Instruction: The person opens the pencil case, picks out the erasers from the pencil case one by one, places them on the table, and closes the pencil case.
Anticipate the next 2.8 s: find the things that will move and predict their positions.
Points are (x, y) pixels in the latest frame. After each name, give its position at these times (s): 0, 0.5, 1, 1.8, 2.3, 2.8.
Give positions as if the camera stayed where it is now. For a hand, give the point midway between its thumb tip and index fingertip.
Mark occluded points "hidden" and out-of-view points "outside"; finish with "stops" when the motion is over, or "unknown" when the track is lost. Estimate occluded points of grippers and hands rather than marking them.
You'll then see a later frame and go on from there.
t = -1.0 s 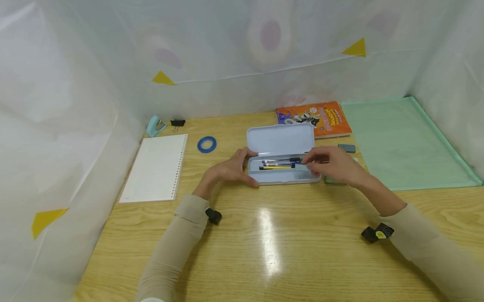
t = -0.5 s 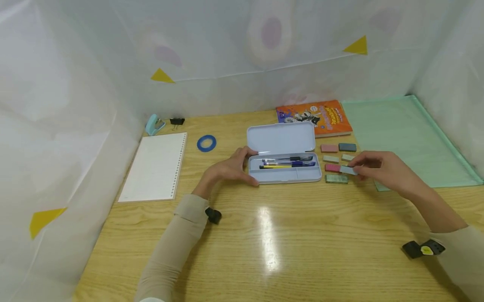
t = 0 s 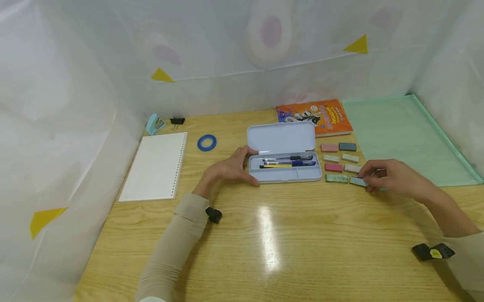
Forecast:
right hand: (365, 179) (367, 169) (332, 135) (313, 121) (299, 164) (293, 172)

